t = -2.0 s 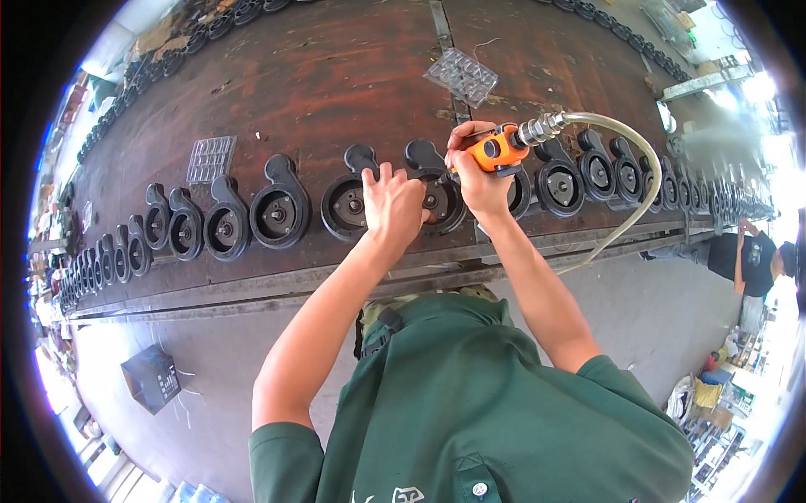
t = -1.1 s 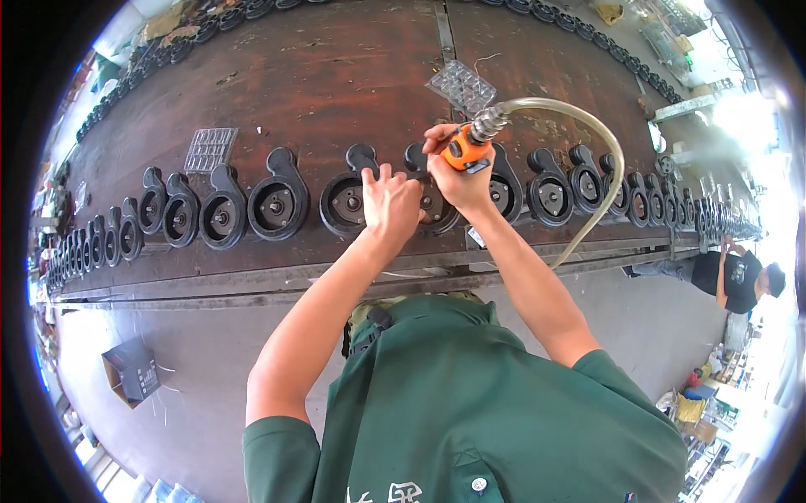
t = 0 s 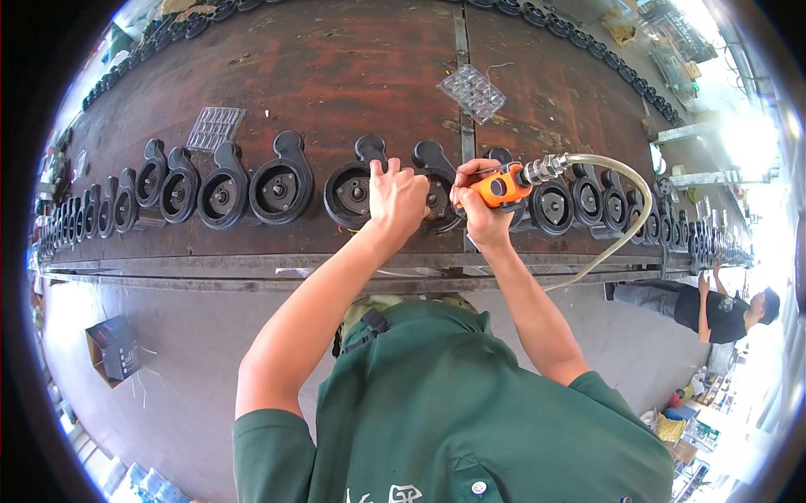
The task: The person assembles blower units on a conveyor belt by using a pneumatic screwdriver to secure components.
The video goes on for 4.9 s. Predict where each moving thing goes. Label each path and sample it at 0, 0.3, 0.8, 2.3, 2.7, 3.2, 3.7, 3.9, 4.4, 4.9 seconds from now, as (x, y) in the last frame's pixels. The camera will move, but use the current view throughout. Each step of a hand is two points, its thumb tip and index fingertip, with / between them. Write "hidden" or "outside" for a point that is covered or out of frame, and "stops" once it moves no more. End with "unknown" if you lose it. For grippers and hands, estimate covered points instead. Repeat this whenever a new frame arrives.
orange pneumatic screwdriver: (502, 186) (506, 188) (502, 188) (495, 192) (500, 175) (477, 161) (462, 168) (459, 163) (449, 159) (441, 163)
left hand: (423, 213)/(418, 193) (423, 212)/(419, 193) (423, 214)/(420, 192) (423, 211)/(416, 196) (432, 233)/(406, 214) (428, 212)/(408, 207) (426, 211)/(414, 204) (426, 210)/(415, 202) (426, 208)/(414, 200) (425, 202)/(409, 199)
right hand: (459, 188)/(465, 170) (462, 187)/(470, 170) (461, 189)/(468, 171) (451, 195)/(457, 177) (455, 173)/(461, 152) (435, 166)/(440, 145) (420, 175)/(423, 159) (418, 172)/(421, 156) (409, 172)/(415, 156) (404, 176)/(408, 162)

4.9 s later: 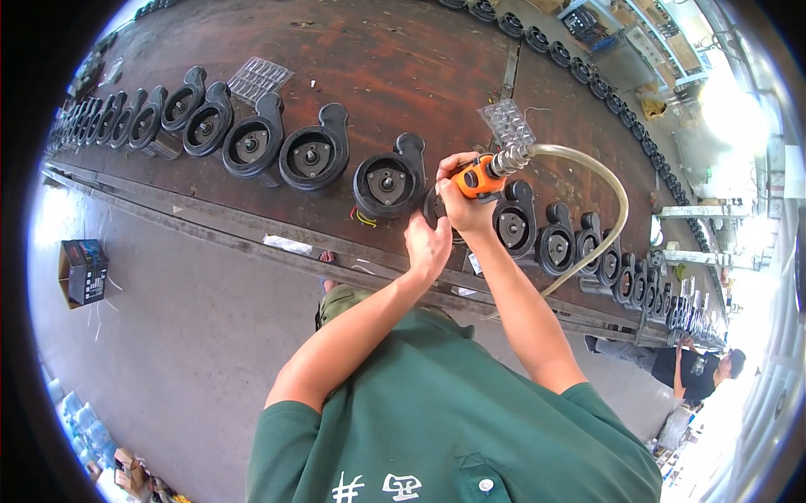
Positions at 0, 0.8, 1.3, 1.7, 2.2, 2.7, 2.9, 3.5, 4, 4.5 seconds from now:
orange pneumatic screwdriver: (479, 177) (530, 216) (529, 219) (527, 220) (524, 219) (511, 223) (506, 217) (539, 181) stops
left hand: (444, 212)/(427, 206) (442, 217)/(433, 207) (441, 219)/(433, 209) (436, 221)/(430, 208) (439, 220)/(430, 211) (439, 221)/(428, 212) (441, 217)/(431, 208) (453, 223)/(446, 211) stops
right hand: (441, 179)/(448, 168) (495, 206)/(503, 190) (494, 208)/(501, 192) (491, 209)/(500, 192) (487, 210)/(495, 193) (471, 219)/(480, 206) (469, 213)/(477, 202) (503, 172)/(512, 158) stops

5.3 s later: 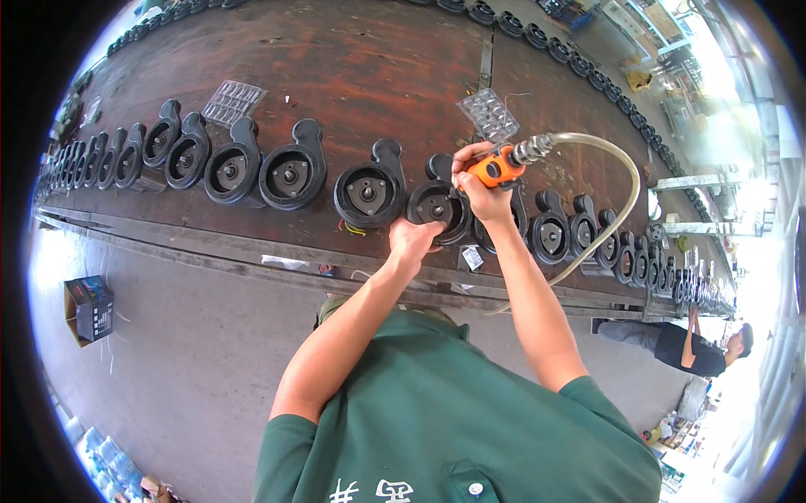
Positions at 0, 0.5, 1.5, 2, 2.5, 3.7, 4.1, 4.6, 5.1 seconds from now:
orange pneumatic screwdriver: (497, 167) (497, 173) (597, 282) (579, 246) (575, 224) (576, 217) (579, 216) (559, 190) (573, 225)
left hand: (444, 224)/(437, 213) (441, 223)/(436, 214) (487, 234)/(502, 211) (478, 236)/(488, 205) (477, 235)/(482, 212) stops
right hand: (461, 173)/(464, 157) (461, 171)/(468, 157) (578, 260)/(593, 254) (557, 225)/(571, 219) (548, 207)/(560, 199) (550, 202)/(562, 193) (553, 198)/(562, 192) (530, 185)/(536, 178) (542, 212)/(553, 200)

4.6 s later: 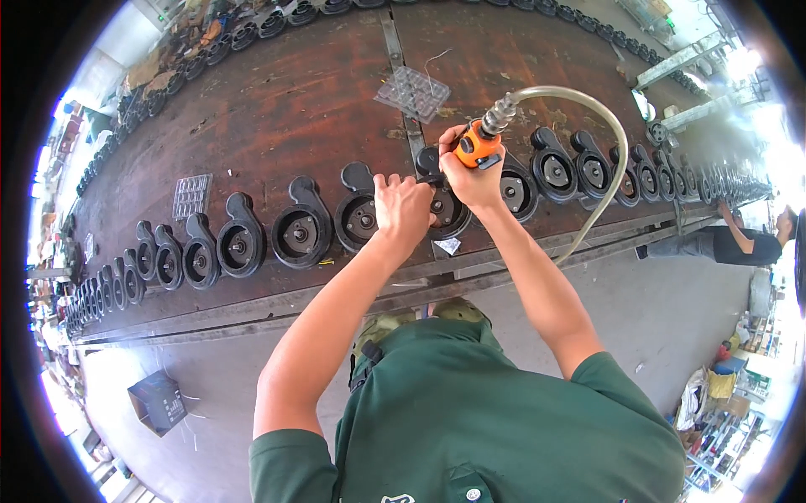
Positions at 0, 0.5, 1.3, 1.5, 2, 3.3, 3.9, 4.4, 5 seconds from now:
orange pneumatic screwdriver: (477, 143) (509, 175) (506, 185) (489, 190) (501, 154) (478, 144) (470, 163) stops
left hand: (431, 222)/(426, 198) (431, 221)/(426, 201) (431, 221)/(425, 201) (429, 217)/(423, 202) (446, 239)/(429, 244) (450, 216)/(452, 219) stops
right hand: (442, 154)/(443, 143) (466, 177)/(471, 158) (463, 190)/(468, 174) (450, 197)/(453, 180) (463, 154)/(468, 140) (442, 154)/(444, 139) (429, 170)/(430, 155) (426, 174)/(427, 157) (432, 169)/(439, 158)

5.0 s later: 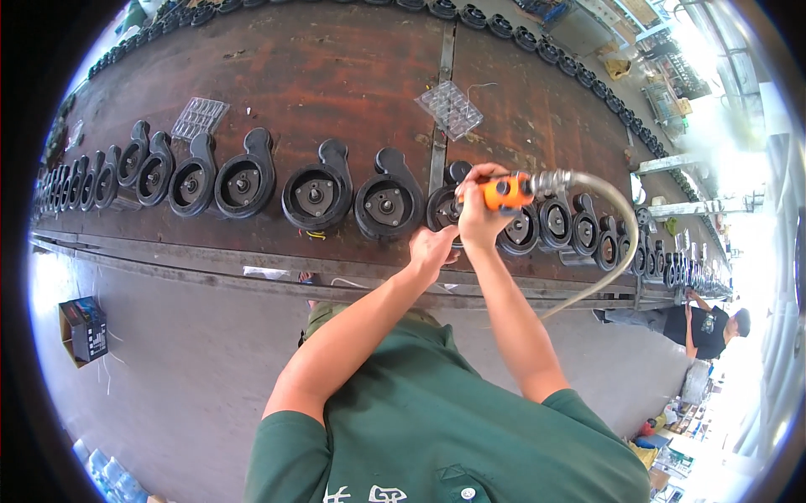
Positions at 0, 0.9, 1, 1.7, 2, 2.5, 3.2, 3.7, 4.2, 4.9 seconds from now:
orange pneumatic screwdriver: (506, 192) (506, 205) (504, 207) (492, 187) (512, 210) (528, 220) (540, 242) (559, 276) (564, 276) (554, 253)
small screw: hidden hidden hidden hidden hidden hidden hidden hidden (463, 207) (444, 208)
left hand: (455, 226)/(453, 239) (434, 224)/(443, 202) (435, 223)/(445, 197) (434, 236)/(435, 193) (432, 237)/(439, 187) (427, 217)/(437, 177) (425, 197)/(429, 191) (427, 192)/(426, 189) (458, 206)/(465, 199) (435, 209)/(442, 202)
right hand: (470, 180)/(481, 173) (470, 184)/(487, 184) (469, 184)/(486, 182) (456, 179)/(465, 170) (475, 190)/(487, 182) (506, 192)/(521, 193) (527, 216)/(535, 217) (547, 249)/(558, 248) (549, 245)/(563, 243) (531, 223)/(547, 219)

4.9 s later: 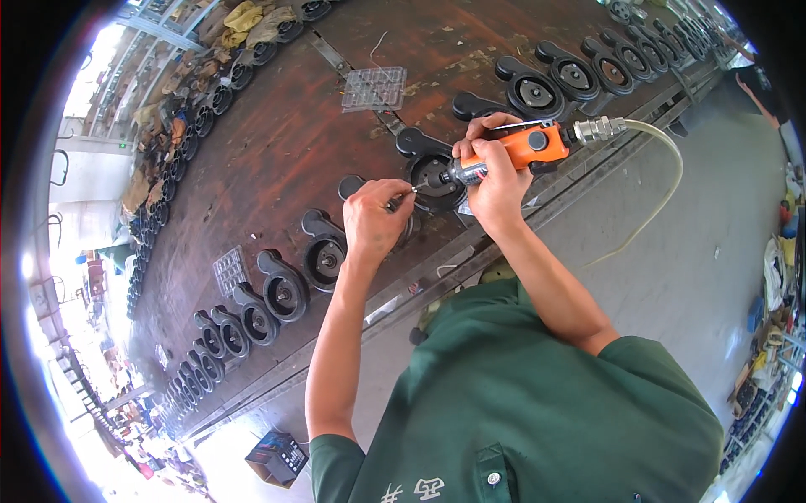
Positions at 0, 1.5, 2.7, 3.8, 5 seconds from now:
orange pneumatic screwdriver: (526, 147) (480, 173) (486, 163) (546, 162) (531, 145)
left hand: (408, 196)/(407, 186) (432, 215)/(404, 166) (437, 208)/(412, 173) (415, 193)/(417, 187) (423, 211)/(422, 203)
right hand: (477, 142)/(489, 123) (442, 175)/(446, 155) (452, 164)/(455, 140) (498, 153)/(512, 132) (485, 161)/(487, 134)

